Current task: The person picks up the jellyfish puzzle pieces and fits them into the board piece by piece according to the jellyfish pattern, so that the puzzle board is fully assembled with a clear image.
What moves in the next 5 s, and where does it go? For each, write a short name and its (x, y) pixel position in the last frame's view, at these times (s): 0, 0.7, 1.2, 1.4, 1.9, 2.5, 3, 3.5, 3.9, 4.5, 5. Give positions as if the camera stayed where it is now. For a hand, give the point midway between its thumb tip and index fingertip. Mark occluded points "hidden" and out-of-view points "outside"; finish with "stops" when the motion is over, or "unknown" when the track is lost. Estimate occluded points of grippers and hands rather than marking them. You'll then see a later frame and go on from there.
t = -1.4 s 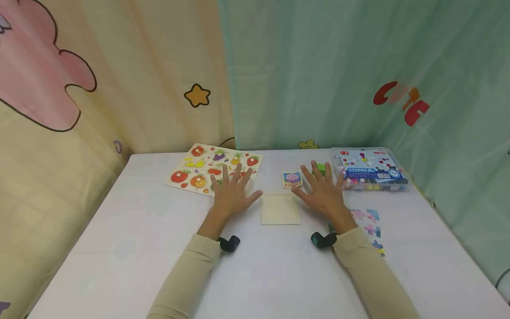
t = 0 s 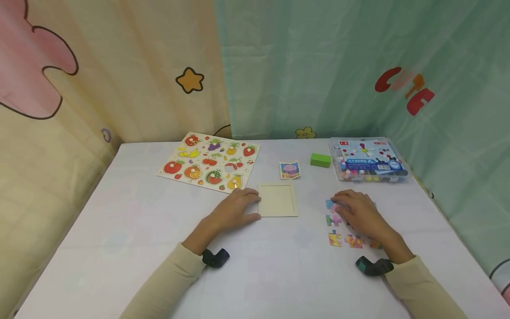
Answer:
blue jigsaw corner piece with pink patch: (329, 204) (322, 199) (285, 188) (271, 189) (266, 190) stops
right hand: (334, 205) (325, 200) (286, 189) (273, 189) (267, 191) (265, 191) (265, 191) (265, 191) (289, 193) (358, 207) (356, 208)

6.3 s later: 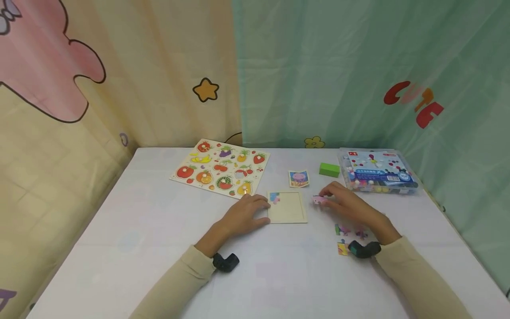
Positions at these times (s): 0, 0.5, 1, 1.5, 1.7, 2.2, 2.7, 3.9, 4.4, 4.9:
pink jellyfish head jigsaw piece: (319, 200) (283, 196) stops
light blue jigsaw corner piece: (381, 216) (381, 216) (381, 216) (381, 216) (381, 216) (381, 216) (381, 216) (381, 218) (372, 212) (316, 194)
right hand: (320, 200) (285, 197) (284, 198) (284, 198) (284, 198) (284, 196) (302, 190) (386, 219) (378, 214) (319, 195)

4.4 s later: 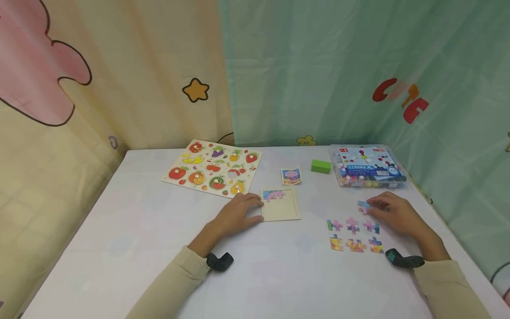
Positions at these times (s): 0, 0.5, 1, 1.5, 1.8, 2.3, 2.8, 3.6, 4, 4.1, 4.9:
light blue jigsaw corner piece: (363, 206) (309, 191) (288, 194) stops
right hand: (369, 208) (312, 192) (290, 195) (290, 195) (290, 195) (288, 196) (288, 195) (288, 194) (288, 195) (288, 194) (319, 197)

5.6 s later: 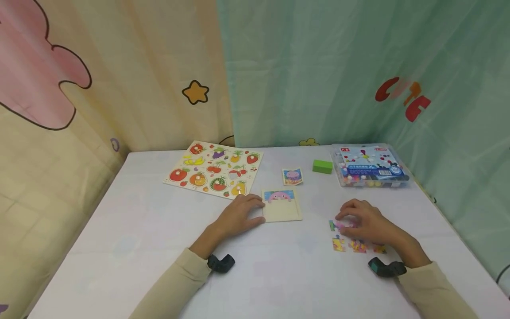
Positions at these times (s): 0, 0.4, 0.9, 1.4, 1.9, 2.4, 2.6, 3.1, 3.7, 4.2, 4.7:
green and pink jigsaw piece: (336, 225) (336, 225) (331, 214) (282, 202) (271, 204) stops
right hand: (339, 228) (338, 229) (334, 216) (284, 203) (273, 207) (271, 206) (271, 205) (271, 206) (271, 203) (308, 203) (359, 224)

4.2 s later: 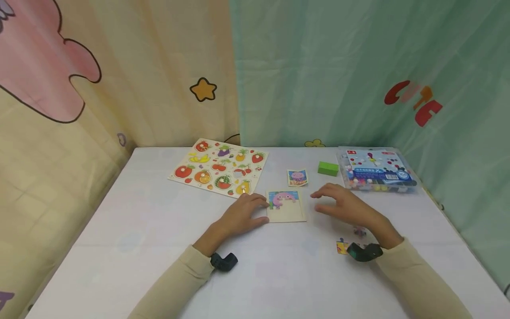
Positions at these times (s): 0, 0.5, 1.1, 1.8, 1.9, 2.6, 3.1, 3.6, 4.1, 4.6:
pink jellyfish body jigsaw piece: (359, 230) (359, 230) (359, 228) (328, 201) (312, 200) (284, 204) stops
right hand: (313, 205) (364, 228) (362, 233) (329, 205) (314, 201) (286, 206) stops

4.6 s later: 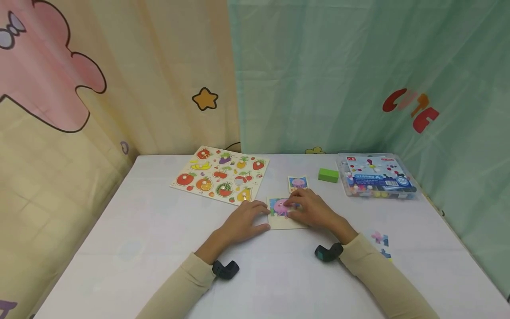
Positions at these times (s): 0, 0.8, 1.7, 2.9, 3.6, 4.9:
pink and dark blue jigsaw piece: (380, 238) (380, 238) hidden (379, 236) (331, 211) (294, 211)
right hand: (285, 212) (285, 212) (354, 225) (385, 241) (335, 214) (296, 213)

